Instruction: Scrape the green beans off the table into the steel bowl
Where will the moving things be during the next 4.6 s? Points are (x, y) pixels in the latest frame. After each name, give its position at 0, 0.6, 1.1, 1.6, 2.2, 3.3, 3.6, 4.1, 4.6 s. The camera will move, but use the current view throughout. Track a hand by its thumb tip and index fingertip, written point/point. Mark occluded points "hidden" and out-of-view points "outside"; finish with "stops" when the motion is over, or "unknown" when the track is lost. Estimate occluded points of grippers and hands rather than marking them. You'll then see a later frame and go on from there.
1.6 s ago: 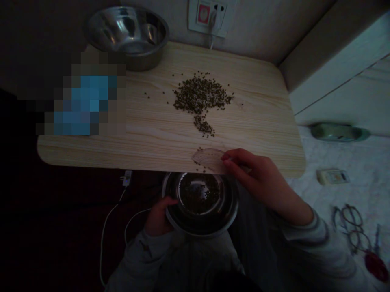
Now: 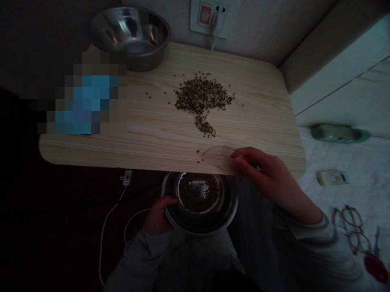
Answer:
steel bowl containing beans: (200, 202) (199, 201) (198, 202) (190, 198) (191, 202) (194, 205) (194, 205) (194, 203) hidden
clear plastic protractor: (221, 158) (216, 160) (222, 155) (211, 157) (210, 153) (247, 105) (227, 120) (214, 126) (207, 137)
small batch of green beans: (205, 127) (205, 127) (205, 127) (205, 127) (205, 127) (205, 127) (204, 125) (201, 133) (201, 138)
left hand: (180, 200)/(188, 197) (179, 199)/(185, 196) (178, 200)/(184, 199) (168, 198)/(173, 194) (170, 199)/(175, 195) (177, 200)/(173, 198) (176, 201)/(178, 202) (176, 199)/(178, 200) unknown
right hand: (237, 163)/(231, 161) (231, 168)/(225, 166) (235, 160)/(231, 159) (226, 162)/(220, 160) (222, 159)/(220, 156) (260, 105)/(255, 107) (243, 119)/(237, 121) (228, 128)/(223, 129) (222, 138)/(217, 139)

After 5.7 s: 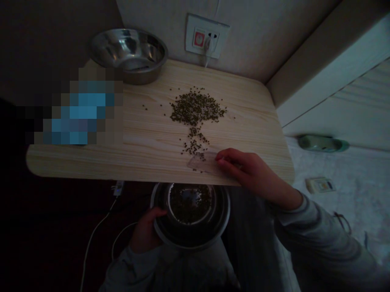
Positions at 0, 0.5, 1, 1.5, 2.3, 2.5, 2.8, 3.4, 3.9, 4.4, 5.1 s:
clear plastic protractor: (205, 163) (200, 179) (218, 150) (221, 157) (220, 156) (217, 153) (215, 155) (219, 163) (222, 164) (200, 178) (191, 169)
left hand: (168, 210)/(172, 208) (170, 209)/(173, 209) (170, 212)/(174, 211) (171, 212)/(176, 210) (173, 211)/(179, 210) (173, 211)/(178, 210) (172, 211)/(180, 206) (172, 211)/(178, 209) (173, 212)/(179, 208) (173, 212)/(181, 209) (173, 211)/(178, 207)
right hand: (222, 164)/(217, 164) (217, 180)/(210, 180) (233, 151)/(228, 150) (236, 159)/(229, 158) (237, 160)/(230, 158) (233, 155)/(227, 154) (232, 157)/(224, 155) (237, 163)/(229, 161) (239, 168)/(233, 166) (218, 180)/(213, 179) (204, 179)/(202, 173)

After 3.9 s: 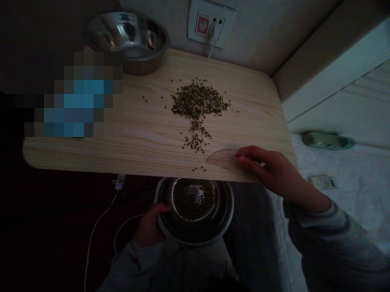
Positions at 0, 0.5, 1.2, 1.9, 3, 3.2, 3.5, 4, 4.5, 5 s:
clear plastic protractor: (224, 159) (201, 173) (192, 164) (237, 145) (216, 147) (213, 148) (210, 150) (210, 154) (205, 171) (216, 158)
right hand: (241, 163)/(235, 161) (220, 175)/(214, 174) (206, 173)/(203, 168) (250, 149)/(247, 147) (231, 151)/(225, 148) (229, 151)/(222, 148) (227, 152)/(220, 149) (226, 157)/(219, 153) (225, 171)/(216, 167) (232, 162)/(226, 158)

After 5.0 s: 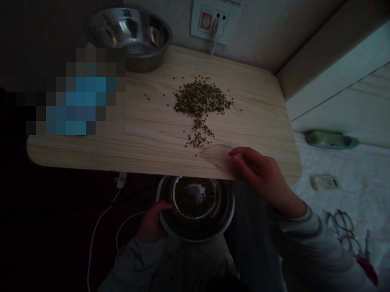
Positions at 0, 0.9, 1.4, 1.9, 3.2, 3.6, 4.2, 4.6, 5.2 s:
steel bowl containing beans: (195, 208) (190, 204) (187, 204) hidden (179, 202) (188, 204) (194, 203) (191, 202) (184, 201)
clear plastic protractor: (219, 157) (221, 137) (205, 147) (192, 152) (191, 153) (195, 151) (204, 154) (197, 167) (200, 157)
small batch of green beans: (198, 138) (198, 138) (194, 145) (192, 149) (190, 151) stops
left hand: (173, 205)/(179, 200) (169, 202)/(176, 197) (167, 202)/(171, 198) unknown
right hand: (234, 161)/(229, 157) (232, 141)/(227, 138) (221, 151)/(215, 147) (208, 156)/(203, 152) (208, 155)/(203, 151) (211, 153)/(205, 150) (221, 157)/(215, 153) (217, 168)/(210, 163) (216, 160)/(211, 155)

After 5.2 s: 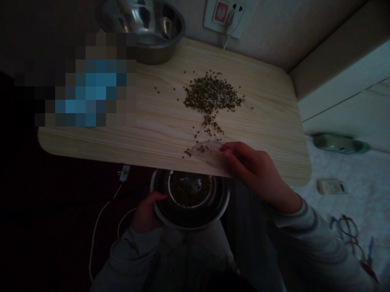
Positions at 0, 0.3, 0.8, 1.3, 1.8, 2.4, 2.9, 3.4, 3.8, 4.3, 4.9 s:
clear plastic protractor: (209, 153) (208, 157) (208, 161) (209, 154) (205, 155) (203, 153) (194, 157) (201, 165) (198, 164) (210, 161) (208, 154)
right hand: (226, 157)/(220, 153) (226, 163)/(218, 158) (227, 169)/(220, 162) (225, 160)/(219, 155) (223, 161)/(217, 156) (221, 159)/(215, 154) (213, 162)/(207, 156) (219, 176)/(213, 169) (217, 175)/(211, 168) (226, 171)/(222, 165) (219, 164)/(216, 157)

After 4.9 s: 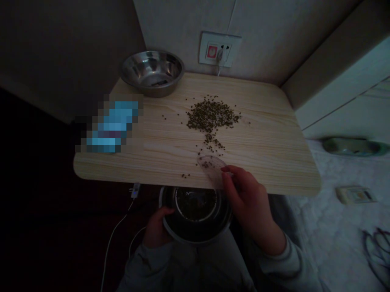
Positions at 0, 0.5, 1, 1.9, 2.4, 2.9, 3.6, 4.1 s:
steel bowl containing beans: (196, 213) (190, 212) (185, 212) (186, 211) (184, 210) (187, 212) (194, 216) (197, 225)
clear plastic protractor: (213, 170) (194, 172) (199, 175) (202, 179) (191, 179) (213, 174) (210, 154) (247, 135)
small batch of green beans: (205, 164) (204, 163) (205, 163) (206, 162) (206, 162) (210, 159) (211, 151) (220, 140)
right hand: (224, 179)/(221, 172) (209, 178)/(206, 171) (216, 183)/(210, 177) (219, 190)/(214, 184) (209, 185)/(204, 179) (228, 181)/(223, 175) (223, 159)/(219, 157) (260, 139)/(251, 139)

